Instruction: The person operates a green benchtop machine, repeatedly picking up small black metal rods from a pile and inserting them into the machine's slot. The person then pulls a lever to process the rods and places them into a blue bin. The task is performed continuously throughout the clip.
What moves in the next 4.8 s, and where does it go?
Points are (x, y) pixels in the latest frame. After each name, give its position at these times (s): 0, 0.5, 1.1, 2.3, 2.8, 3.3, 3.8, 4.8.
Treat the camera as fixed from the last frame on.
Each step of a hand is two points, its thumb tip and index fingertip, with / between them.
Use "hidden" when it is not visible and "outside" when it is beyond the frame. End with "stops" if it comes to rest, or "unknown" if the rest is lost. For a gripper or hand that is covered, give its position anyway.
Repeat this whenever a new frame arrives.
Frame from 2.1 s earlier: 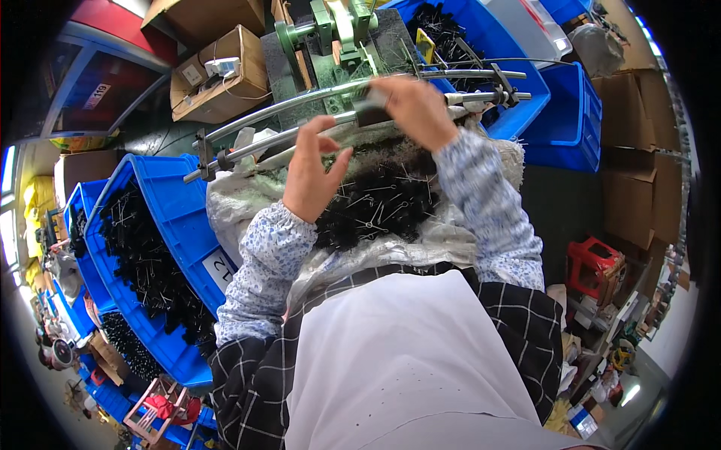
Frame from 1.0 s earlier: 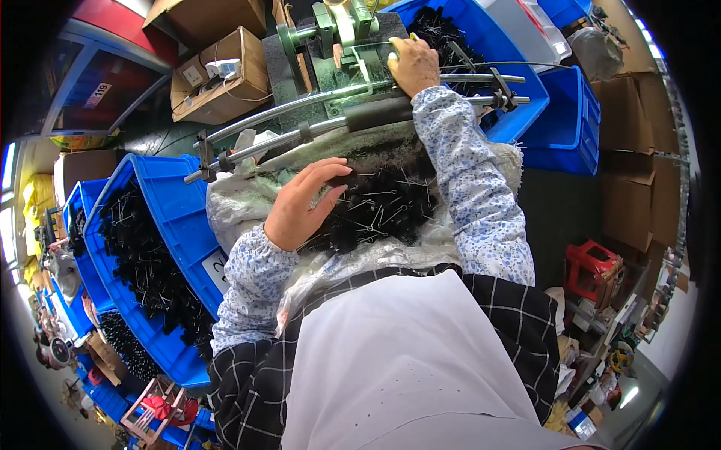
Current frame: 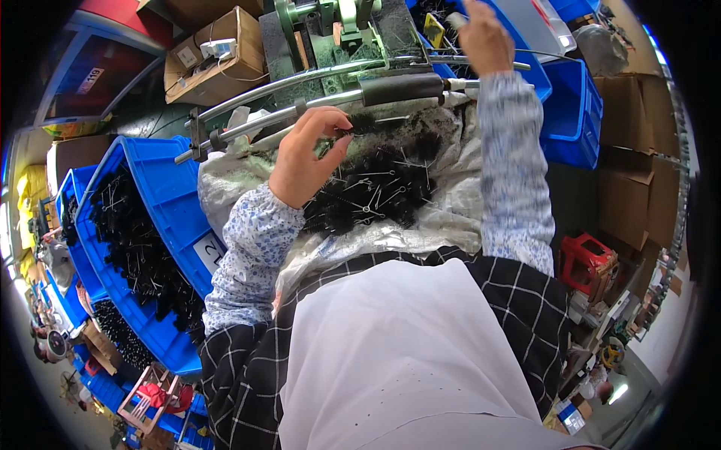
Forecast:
small black wire brush: (360, 124) (389, 27) (381, 24) (389, 21) hidden hidden hidden hidden
small black wire brush: hidden hidden hidden (316, 147) (360, 118) (389, 24) (383, 21) (391, 20)
small black wire brush: hidden hidden hidden hidden hidden hidden (345, 204) (328, 156)
left hand: (347, 139)/(346, 121) (338, 215)/(343, 192) (344, 218)/(348, 198) (313, 161)/(314, 134) (349, 133)/(353, 109) (340, 223)/(343, 205) (344, 212)/(351, 196) (314, 176)/(313, 154)
right hand: (448, 18)/(449, 11) (406, 31)/(400, 21) (395, 25)/(386, 18) (417, 23)/(420, 17) (396, 86)/(390, 71) (405, 30)/(400, 20) (398, 26)/(390, 15) (410, 30)/(412, 16)

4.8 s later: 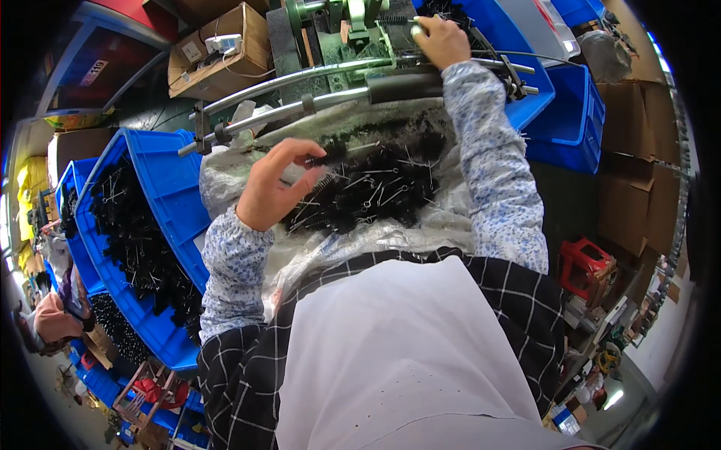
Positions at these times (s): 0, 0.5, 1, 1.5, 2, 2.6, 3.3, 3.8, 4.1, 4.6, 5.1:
sliding lever with black grip: (406, 88) (407, 88) (407, 89) (405, 89) (374, 93) (411, 86) (414, 86) (407, 89) (405, 90) (406, 89) (361, 95)
small black wire brush: (332, 153) (363, 130) (395, 26) (385, 24) (375, 23) (406, 18) hidden hidden hidden hidden hidden
small black wire brush: hidden hidden hidden hidden (338, 183) (336, 161) (345, 132) (395, 25) (388, 26) (397, 25) (360, 25)
left hand: (318, 173)/(318, 151) (351, 147)/(350, 128) (347, 213)/(343, 194) (348, 216)/(350, 200) (330, 194)/(337, 178) (315, 172)/(316, 151) (332, 149)/(331, 130) (346, 235)/(348, 212) (342, 235)/(349, 216) (331, 216)/(335, 206) (339, 222)/(349, 210)
right hand: (414, 30)/(416, 17) (446, 38)/(445, 26) (412, 33)/(404, 24) (399, 25)/(388, 16) (387, 36)/(392, 21) (427, 20)/(427, 17) (358, 148)/(346, 123) (414, 31)/(404, 22) (405, 29)/(397, 20) (415, 36)/(422, 20) (379, 34)/(384, 27)

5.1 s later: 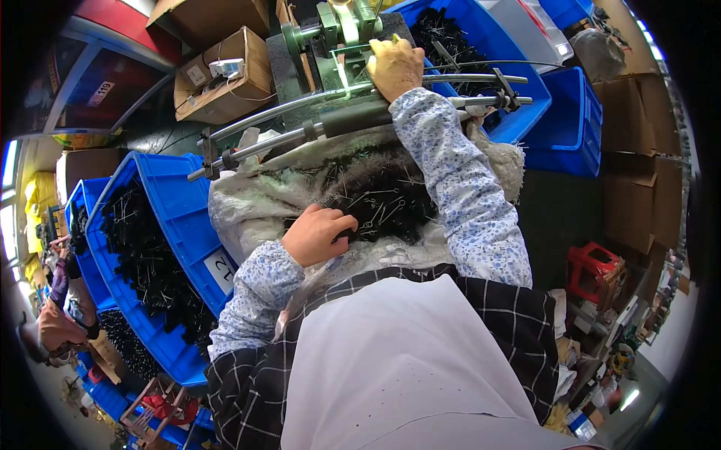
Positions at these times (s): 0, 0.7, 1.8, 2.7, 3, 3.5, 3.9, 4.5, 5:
sliding lever with black grip: (358, 118) (400, 109) (396, 112) (354, 117) (388, 110) (396, 114) (396, 114) (400, 110) (402, 109)
small black wire brush: (347, 231) (324, 192) (374, 47) (365, 58) (403, 50) hidden hidden hidden hidden
small black wire brush: hidden hidden (319, 178) (324, 168) (310, 165) (331, 159) (374, 98) (378, 45) (394, 44)
left hand: (343, 242)/(352, 230) (324, 203)/(326, 185) (320, 192)/(311, 170) (336, 180)/(326, 158) (311, 177)/(304, 154) (322, 174)/(320, 151) (335, 184)/(326, 155) (331, 228)/(335, 213) (316, 211)/(317, 190)
right hand: (372, 57)/(377, 49) (437, 45)/(433, 36) (390, 47)/(383, 42) (379, 56)/(381, 39) (410, 53)/(410, 36) (467, 27)/(469, 17) (386, 100)/(377, 82) (395, 46)/(385, 40) (408, 56)/(413, 40)

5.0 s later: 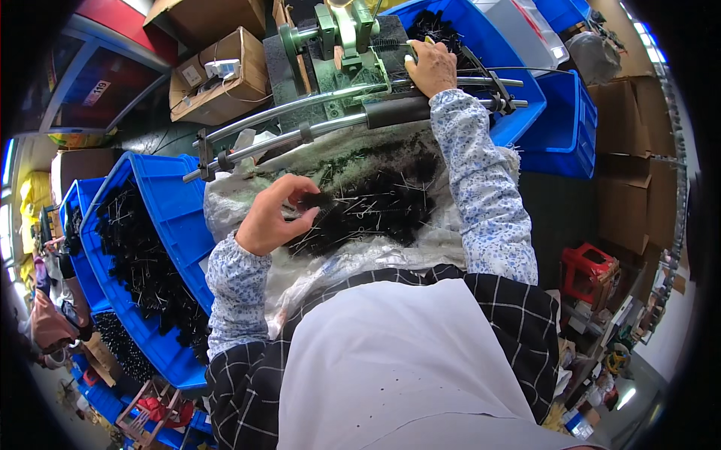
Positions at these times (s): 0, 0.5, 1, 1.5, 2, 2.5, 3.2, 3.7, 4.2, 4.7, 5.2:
sliding lever with black grip: (400, 111) (353, 119) (396, 114) (396, 114) (396, 111) (397, 112) (392, 112) (403, 112) (402, 111) (397, 112) (388, 113)
small black wire brush: (392, 47) (352, 51) hidden hidden hidden hidden hidden hidden hidden hidden hidden
small black wire brush: (318, 200) (322, 187) (337, 167) (363, 85) (380, 51) (390, 45) (386, 46) hidden hidden hidden hidden
small black wire brush: hidden hidden hidden hidden hidden hidden (329, 222) (340, 160) (391, 52) (376, 47) (383, 47)
left hand: (313, 213)/(314, 192) (310, 201)/(313, 181) (325, 179)/(329, 160) (335, 175)/(327, 148) (332, 241)/(331, 210) (335, 250)/(339, 230) (329, 232)/(332, 214) (334, 177)/(332, 153) (317, 209)/(312, 185) (325, 221)/(332, 197) (310, 197)/(310, 172)
right hand: (406, 59)/(411, 43) (370, 59)/(375, 54) (428, 35)/(430, 35) (376, 97)/(372, 85) (398, 53)/(388, 44) (404, 59)/(409, 42) (399, 55)/(402, 46) (442, 42)/(442, 33) (406, 54)/(398, 45) (397, 47)/(384, 42) (396, 59)/(399, 44)

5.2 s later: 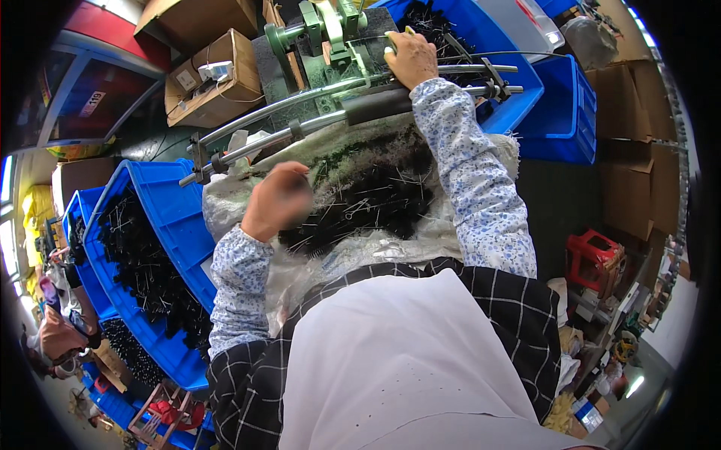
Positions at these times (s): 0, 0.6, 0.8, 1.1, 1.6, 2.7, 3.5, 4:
sliding lever with black grip: (380, 106) (387, 102) (396, 101) (388, 103) (389, 102) (387, 104) (333, 116) (391, 102)
small black wire brush: (306, 180) (282, 155) (313, 154) (334, 139) (371, 40) (365, 41) (333, 47) (378, 36)
small black wire brush: hidden hidden hidden hidden hidden (346, 182) (354, 175) (329, 173)
left hand: (305, 194)/(303, 170) (283, 167)/(279, 146) (310, 165)/(307, 143) (336, 151)/(333, 129) (369, 201)/(376, 182) (338, 160)/(350, 159) (363, 184)/(368, 170) (321, 181)/(326, 165)
right hand: (385, 51)/(387, 35) (390, 46)/(392, 34) (404, 29)/(405, 27) (404, 56)/(404, 41) (389, 43)/(380, 34) (380, 43)/(370, 34) (350, 54)/(356, 48) (397, 34)/(394, 29)

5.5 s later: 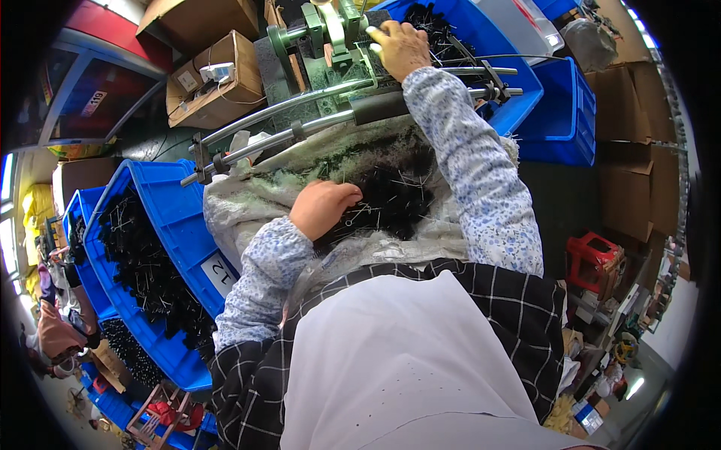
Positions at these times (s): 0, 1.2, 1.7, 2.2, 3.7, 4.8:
small black wire brush: (363, 42) (409, 38) hidden hidden hidden hidden
small black wire brush: hidden (335, 176) (354, 121) (370, 46) (378, 42) hidden
small black wire brush: hidden hidden hidden hidden (275, 137) (377, 44)
left hand: (356, 199)/(356, 196) (341, 189)/(346, 165) (352, 157)/(344, 118) (359, 203)/(356, 184) (285, 143)/(276, 120) (344, 187)/(337, 167)
right hand: (384, 45)/(379, 33) (425, 28)/(420, 24) (370, 114)/(365, 105) (386, 48)/(380, 37) (393, 52)/(393, 37) (395, 46)/(387, 38)

